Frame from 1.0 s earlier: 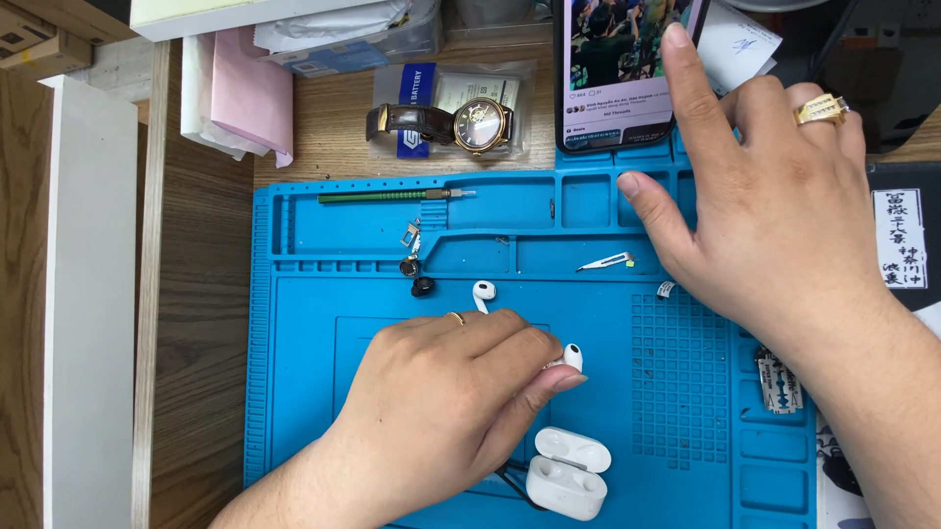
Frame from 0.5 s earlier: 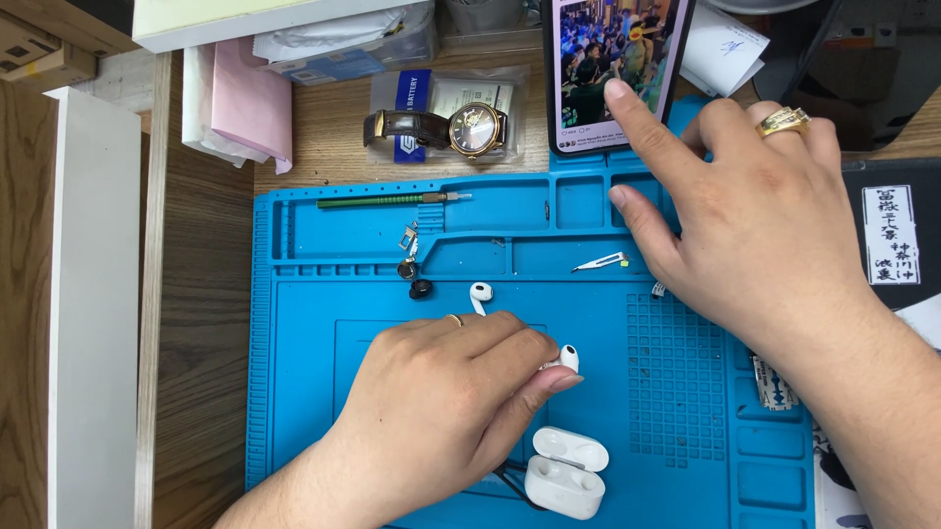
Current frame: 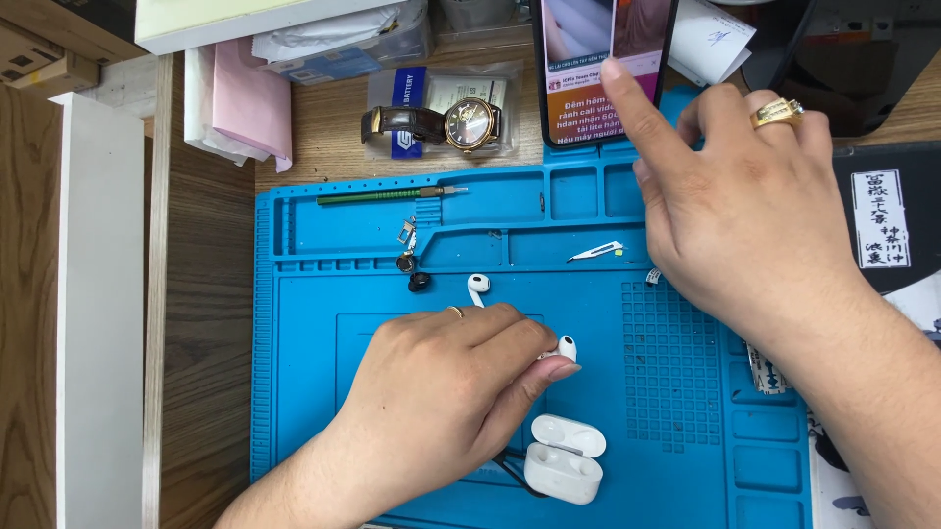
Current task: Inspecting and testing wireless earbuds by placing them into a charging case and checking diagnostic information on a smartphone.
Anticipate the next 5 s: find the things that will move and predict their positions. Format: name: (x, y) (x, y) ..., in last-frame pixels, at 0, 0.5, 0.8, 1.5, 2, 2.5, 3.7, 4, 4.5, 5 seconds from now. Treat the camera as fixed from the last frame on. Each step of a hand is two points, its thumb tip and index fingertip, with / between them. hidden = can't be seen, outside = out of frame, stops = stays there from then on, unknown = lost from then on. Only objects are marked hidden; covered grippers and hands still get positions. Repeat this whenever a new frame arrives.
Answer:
white wireless earbud: (566, 348) (567, 353) (567, 353) (529, 299) (531, 304) (539, 311) (492, 312) hidden hidden hidden
left hand: (567, 366)/(544, 363) (569, 370)/(544, 367) (569, 370)/(538, 370) (528, 314)/(519, 311) (533, 318)/(524, 312) (538, 322)/(526, 327) (488, 328)/(482, 333) (471, 335)/(478, 336) (472, 334)/(481, 335) (479, 330)/(482, 327)
right hand: (647, 166)/(618, 68) (664, 183)/(601, 123) (628, 166)/(598, 69) (557, 275)/(520, 243) (600, 195)/(588, 112) (606, 187)/(626, 61) (558, 55)/outside (529, 9)/outside (543, 12)/outside (543, 43)/outside

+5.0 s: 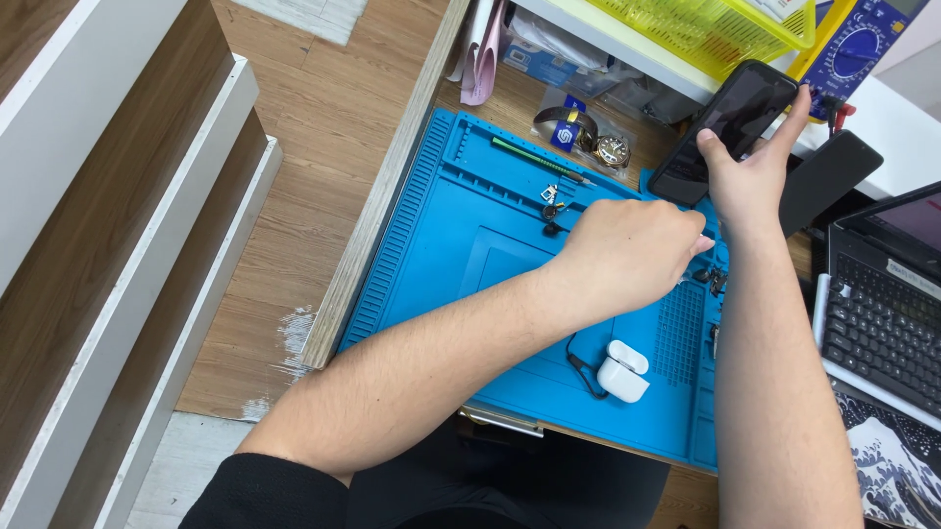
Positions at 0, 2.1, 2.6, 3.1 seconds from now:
right hand: (709, 131)/(802, 82) outside unknown

